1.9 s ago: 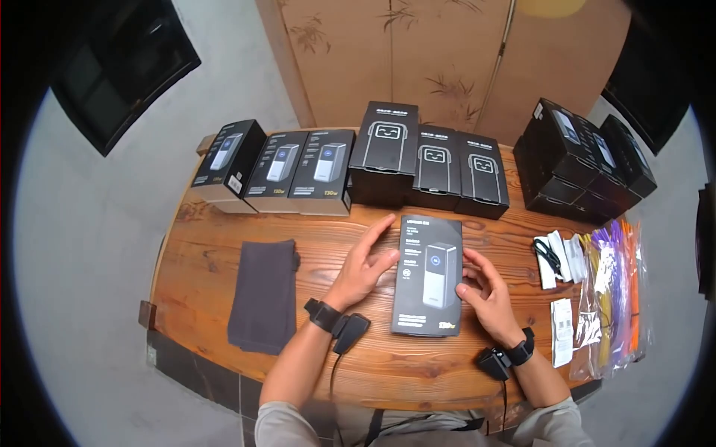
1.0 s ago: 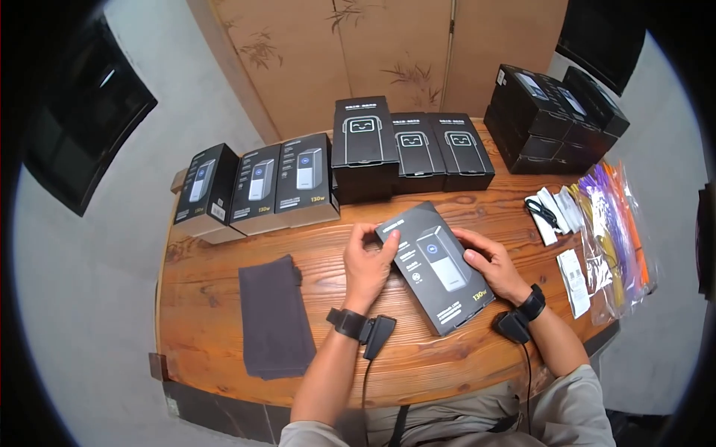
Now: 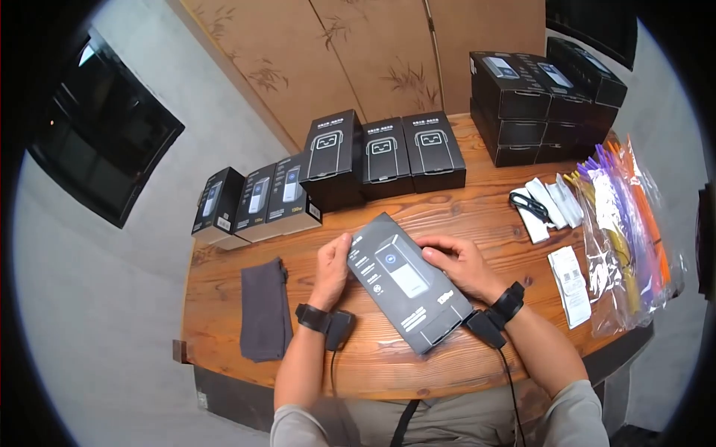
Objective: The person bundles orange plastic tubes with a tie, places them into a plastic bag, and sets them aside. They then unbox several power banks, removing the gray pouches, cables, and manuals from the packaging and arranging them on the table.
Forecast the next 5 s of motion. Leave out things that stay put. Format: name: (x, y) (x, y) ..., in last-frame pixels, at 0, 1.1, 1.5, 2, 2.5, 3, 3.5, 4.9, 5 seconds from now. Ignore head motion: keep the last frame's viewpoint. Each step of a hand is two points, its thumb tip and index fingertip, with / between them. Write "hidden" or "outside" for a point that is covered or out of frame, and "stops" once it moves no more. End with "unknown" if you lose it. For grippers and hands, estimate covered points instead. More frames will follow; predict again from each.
printed power bank box sleeve: (405, 277) (383, 277) (386, 270) (379, 272) (370, 265) (370, 260) (345, 260) (284, 252) (289, 250)
black inner box with hinged lid: (445, 329) (431, 323) (435, 315) (429, 314) (422, 314) (433, 322) (421, 311) (425, 262) (424, 260)
left hand: (348, 236)/(365, 244) (328, 231)/(342, 233) (347, 235)/(349, 237) (316, 230)/(334, 237) (300, 233)/(319, 233) (329, 284)/(366, 247) (298, 274)/(337, 234) (239, 253)/(275, 214) (243, 248)/(283, 211)
right hand: (424, 254)/(415, 244) (422, 280)/(407, 239) (424, 269)/(411, 234) (431, 288)/(409, 243) (441, 313)/(410, 239) (446, 295)/(408, 245) (436, 305)/(408, 271) (477, 248)/(460, 246) (473, 247)/(458, 246)

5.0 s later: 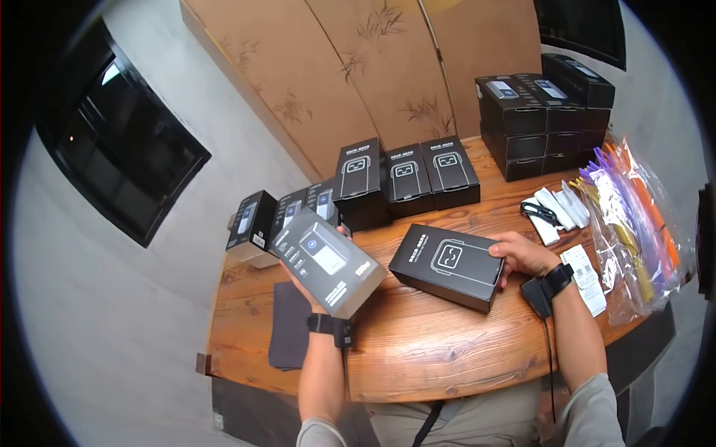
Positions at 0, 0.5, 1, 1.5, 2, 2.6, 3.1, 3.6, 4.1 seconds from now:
printed power bank box sleeve: (326, 258) (355, 279) (357, 284) (271, 246) (274, 209) stops
left hand: (281, 257)/(319, 225) (311, 266)/(334, 266) (344, 325)/(330, 302) (240, 296)/(252, 294) (250, 236)/(256, 242) (250, 235)/(251, 238) (252, 237)/(250, 239) (334, 251)/(335, 247) (401, 274)/(388, 236)
right hand: (490, 247)/(477, 251) (493, 247)/(478, 254) (492, 247)/(479, 256) (493, 247)/(481, 257) (493, 246)/(480, 256) (494, 245)/(479, 255) (494, 246)/(480, 256) (492, 252)/(475, 254) (480, 275)/(464, 246)

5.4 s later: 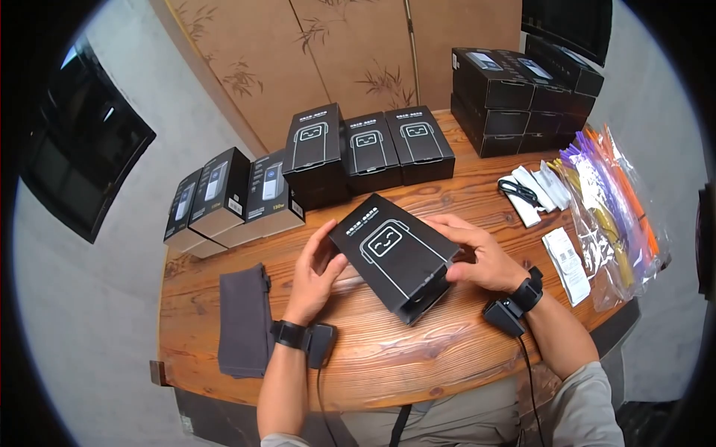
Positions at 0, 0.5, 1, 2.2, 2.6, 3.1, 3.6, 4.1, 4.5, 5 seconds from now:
black inner box with hinged lid: (395, 256) (392, 279) (397, 290) (402, 290) (406, 291) (406, 289) (401, 290) (403, 292) (398, 296) (401, 301)
left hand: (349, 258)/(336, 221) (335, 249)/(338, 238) (337, 251)/(342, 246) (340, 254)/(342, 247) (344, 255)/(347, 248) (349, 253)/(351, 247) (349, 252)/(352, 244) stops
right hand: (440, 285)/(422, 225) (427, 306)/(410, 249) (429, 330)/(423, 300) (428, 318)/(422, 307) (432, 322)/(411, 293) (426, 321)/(407, 283) (416, 316)/(409, 306) (413, 305)/(402, 279) (406, 303)/(399, 298) (484, 232)/(483, 232)

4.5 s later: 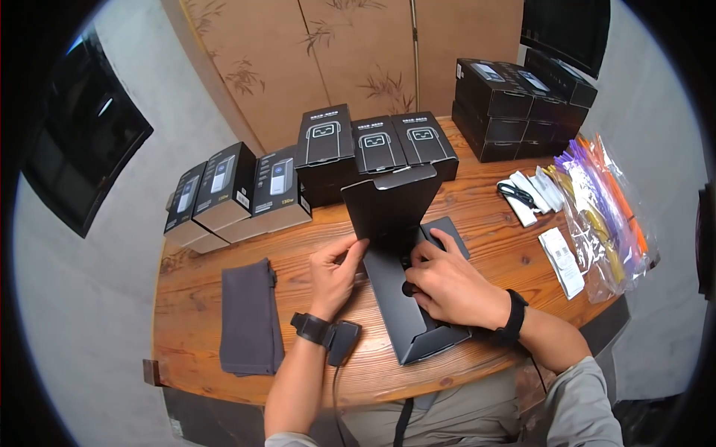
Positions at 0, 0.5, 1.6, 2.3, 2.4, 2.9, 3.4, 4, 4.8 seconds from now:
black inner box with hinged lid: (411, 287) (412, 293) (397, 291) (394, 294) (393, 295) (395, 297) (397, 298) (396, 298) (403, 299)
left hand: (362, 244)/(364, 236) (359, 241)/(362, 233) (346, 233)/(351, 229) (344, 233)/(351, 235) (344, 232)/(351, 236) (345, 232)/(353, 237) (346, 232)/(354, 238) (346, 233)/(355, 238) (352, 235)/(359, 240)
right hand: (420, 293)/(413, 288) (501, 219)/(502, 218) (512, 248)/(509, 243) (415, 312)/(405, 307) (409, 313)/(392, 310) (400, 312)/(401, 309) (409, 317)/(402, 309) (404, 315)/(403, 313) (402, 301)/(408, 299)

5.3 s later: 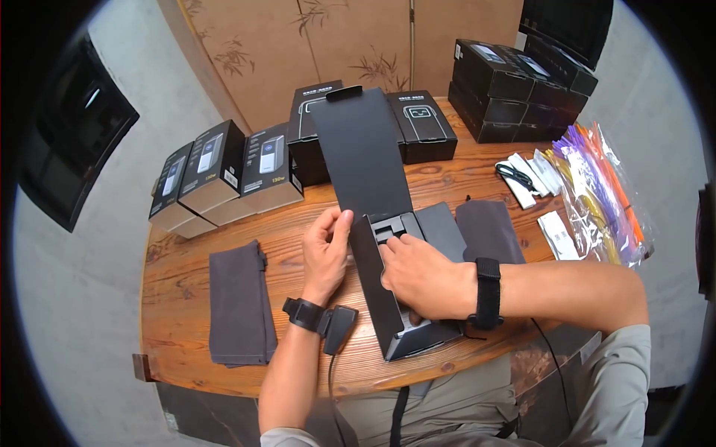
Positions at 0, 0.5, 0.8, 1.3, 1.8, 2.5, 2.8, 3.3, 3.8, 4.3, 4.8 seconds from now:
white folded manual: (411, 316) (409, 314) (408, 313) (411, 313) (409, 311) (413, 316) (411, 316) (390, 280) (499, 224) (510, 253) (536, 234)
right hand: (410, 298)/(398, 280) (401, 283)/(400, 275) (397, 282)/(401, 277) (402, 280)/(401, 272) (399, 283)/(402, 277) (406, 300)/(403, 274) (402, 295)/(400, 272) (398, 286)/(400, 270) (488, 224)/(501, 218) (490, 280)/(485, 236) (511, 256)/(523, 243)

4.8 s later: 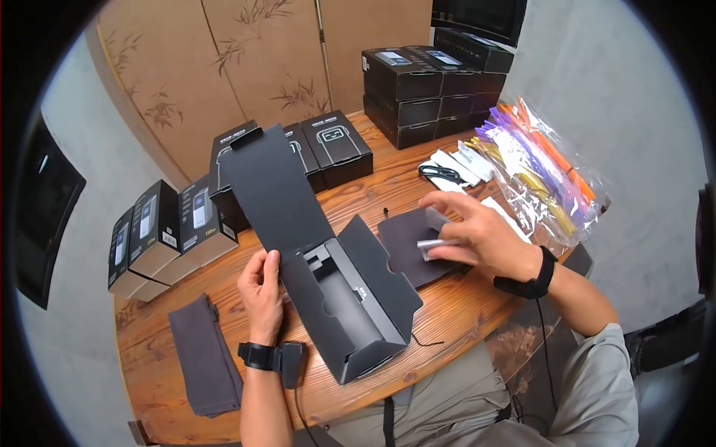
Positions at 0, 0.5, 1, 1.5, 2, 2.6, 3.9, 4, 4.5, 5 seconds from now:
white folded manual: (440, 237) (499, 224) (486, 260) (488, 261) (489, 266) (488, 276) (499, 282) (509, 268) (501, 223) (502, 225)
right hand: (440, 258)/(450, 242) (494, 210)/(494, 203) (484, 265)/(487, 235) (490, 280)/(493, 246) (493, 281)/(496, 248) (490, 293)/(494, 252) (505, 289)/(505, 268) (518, 273)/(518, 253) (518, 221)/(518, 201) (516, 224)/(518, 214)

